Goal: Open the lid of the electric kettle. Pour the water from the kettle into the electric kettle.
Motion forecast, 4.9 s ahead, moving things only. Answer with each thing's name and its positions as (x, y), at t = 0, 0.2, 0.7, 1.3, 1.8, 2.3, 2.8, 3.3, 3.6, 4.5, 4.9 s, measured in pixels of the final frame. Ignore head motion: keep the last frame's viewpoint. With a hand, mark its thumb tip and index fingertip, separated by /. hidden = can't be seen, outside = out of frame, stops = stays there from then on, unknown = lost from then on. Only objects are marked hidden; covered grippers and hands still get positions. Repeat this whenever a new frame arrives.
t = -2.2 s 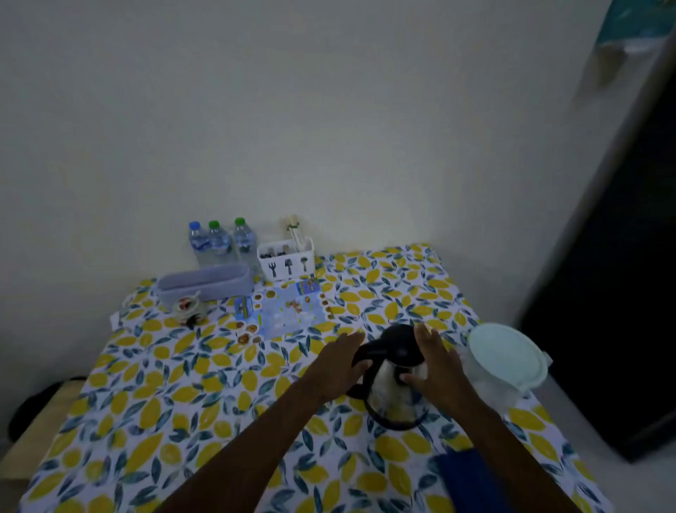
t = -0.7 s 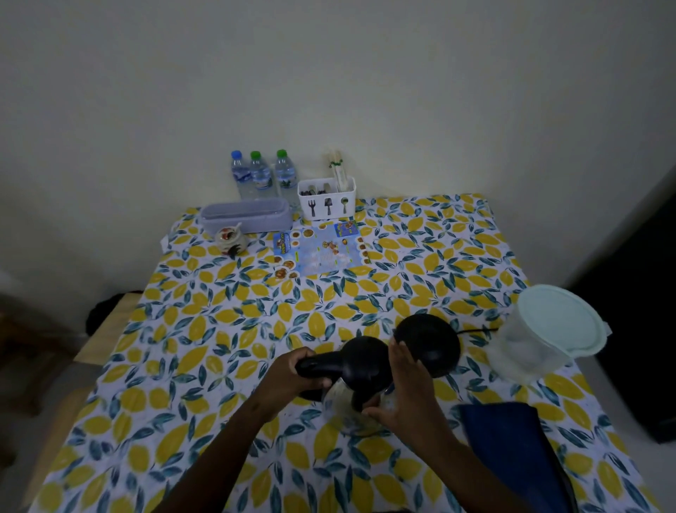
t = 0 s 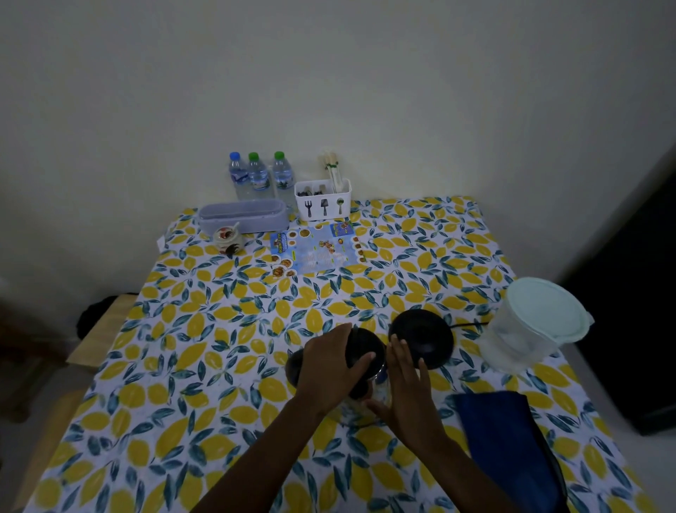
clear plastic pitcher with mint lid: (531, 325) (531, 325) (531, 325) (531, 325) (531, 325) (531, 325) (531, 325) (529, 321) (528, 323) (474, 343) (440, 338)
left hand: (371, 350)/(349, 323) (366, 346)/(353, 324) (311, 334)/(321, 313) (284, 343)/(275, 317) (403, 380)/(407, 347) (519, 364)/(521, 336) (576, 345)/(562, 303) (569, 342)/(557, 300) (569, 343)/(559, 303) (513, 355)/(482, 302) (452, 340)/(413, 298)
right hand: (361, 397)/(389, 349) (361, 398)/(389, 348) (361, 397)/(389, 344) (361, 402)/(391, 357) (426, 432)/(456, 397) (566, 400)/(591, 378) (597, 316)/(584, 311) (572, 303)/(561, 307) (571, 310)/(566, 311) (508, 307)/(514, 312) (445, 291)/(455, 291)

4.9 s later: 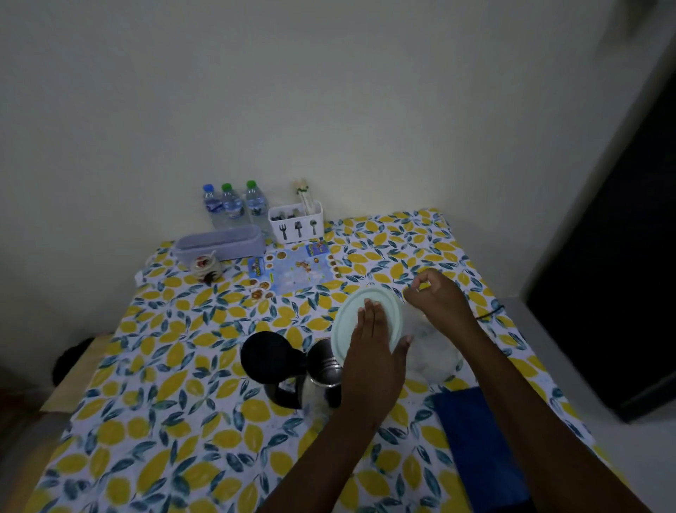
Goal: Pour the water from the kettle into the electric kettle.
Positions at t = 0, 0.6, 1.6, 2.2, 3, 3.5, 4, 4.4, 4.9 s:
clear plastic pitcher with mint lid: (404, 336) (392, 330) (396, 333) (396, 335) (398, 341) (445, 341) (491, 324) (500, 321) (502, 326)
left hand: (408, 334)/(372, 300) (388, 327)/(357, 301) (387, 331)/(355, 304) (388, 333)/(358, 306) (404, 336)/(378, 303) (475, 345)/(458, 308) (506, 332)/(504, 303) (517, 351)/(516, 325) (517, 344)/(511, 315)
right hand: (402, 291)/(411, 290) (380, 285)/(387, 283) (378, 287)/(388, 283) (380, 288)/(389, 285) (404, 293)/(411, 294) (479, 309)/(483, 316) (529, 303)/(531, 306) (539, 306)/(534, 307) (549, 310)/(565, 289)

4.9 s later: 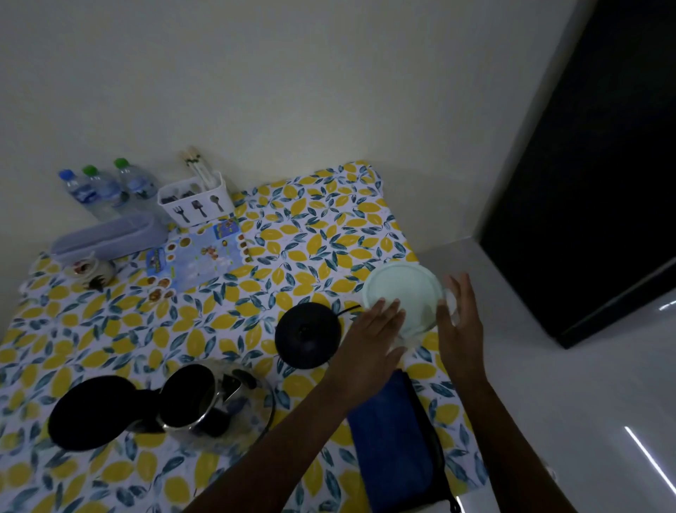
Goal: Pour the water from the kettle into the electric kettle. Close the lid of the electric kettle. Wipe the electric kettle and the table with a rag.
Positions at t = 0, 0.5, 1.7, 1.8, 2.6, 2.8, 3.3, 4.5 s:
steel electric kettle with black lid and handle: (211, 405) (211, 405) (221, 411) (225, 410) (200, 402) (209, 404) (209, 404) (224, 407)
blue rag with black trim: (396, 444) (396, 444) (396, 444) (396, 444) (396, 444) (396, 444) (389, 438) (242, 397)
left hand: (402, 343)/(399, 308) (264, 395)/(262, 361) (201, 411)/(192, 358) (210, 411)/(201, 360) (228, 397)/(232, 366) (278, 401)/(281, 368) (327, 420)/(329, 395) (197, 399)/(189, 362)
right hand: (439, 298)/(458, 270) (301, 405)/(323, 349) (211, 440)/(236, 370) (216, 437)/(236, 370) (248, 435)/(265, 374) (293, 429)/(314, 373) (354, 450)/(372, 403) (229, 369)/(213, 355)

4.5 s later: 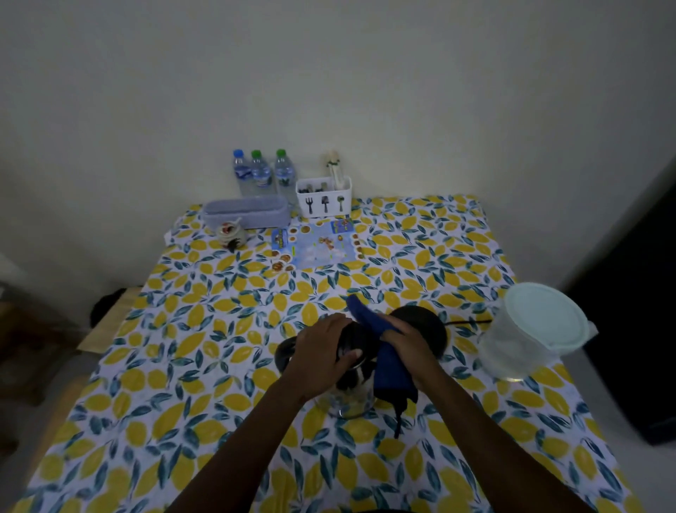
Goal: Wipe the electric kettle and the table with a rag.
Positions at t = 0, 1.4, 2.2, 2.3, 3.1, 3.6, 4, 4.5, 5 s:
steel electric kettle with black lid and handle: (349, 370) (343, 362) (347, 366) (346, 364) (332, 339) (314, 312) stops
blue rag with black trim: (389, 360) (342, 390) (347, 409) (351, 411) (365, 388) (374, 386) (376, 383) (332, 385) (328, 420)
left hand: (358, 347)/(347, 317) (355, 347)/(346, 314) (352, 347)/(342, 316) (348, 352)/(337, 319) (304, 333)/(289, 331) (287, 310)/(277, 310) (290, 415)/(274, 385) (294, 434)/(280, 399) (285, 445)/(267, 409)
right hand: (379, 333)/(368, 318) (329, 392)/(377, 374) (343, 407)/(378, 381) (348, 408)/(378, 382) (364, 384)/(377, 350) (360, 406)/(369, 371) (355, 389)/(368, 367) (322, 407)/(318, 386) (332, 456)/(321, 436)

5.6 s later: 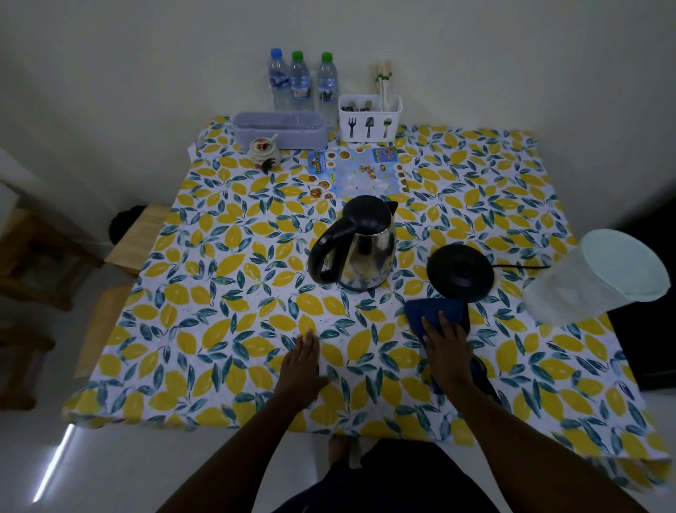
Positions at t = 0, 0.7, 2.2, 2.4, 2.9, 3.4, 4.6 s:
blue rag with black trim: (440, 330) (415, 336) (375, 359) (418, 337) (382, 322) (423, 342) (448, 334)
left hand: (332, 374)/(315, 334) (332, 376)/(314, 334) (332, 376)/(315, 335) (332, 376)/(315, 335) (332, 377)/(315, 335) (333, 377)/(315, 335) (341, 373)/(328, 338)
right hand: (425, 340)/(425, 319) (416, 354)/(406, 326) (382, 398)/(363, 372) (420, 356)/(409, 328) (373, 344)/(362, 319) (423, 357)/(412, 329) (439, 353)/(433, 326)

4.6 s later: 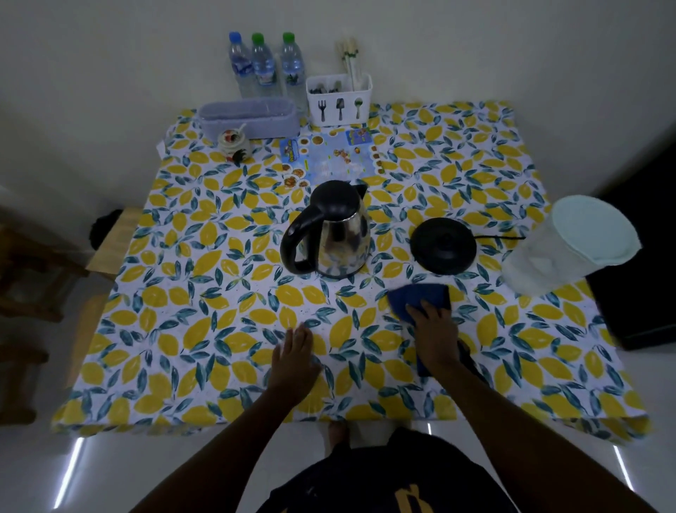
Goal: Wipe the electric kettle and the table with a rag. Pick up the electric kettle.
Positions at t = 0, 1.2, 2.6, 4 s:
steel electric kettle with black lid and handle: (336, 231) (336, 231) (333, 232) (450, 221)
blue rag with black trim: (425, 313) (511, 336) (501, 308) (501, 308)
left hand: (324, 361)/(310, 327) (432, 348)/(422, 315) (321, 229)/(309, 232) (444, 200)/(427, 200)
right hand: (420, 332)/(414, 307) (477, 349)/(477, 330) (336, 228)/(334, 192) (453, 224)/(475, 180)

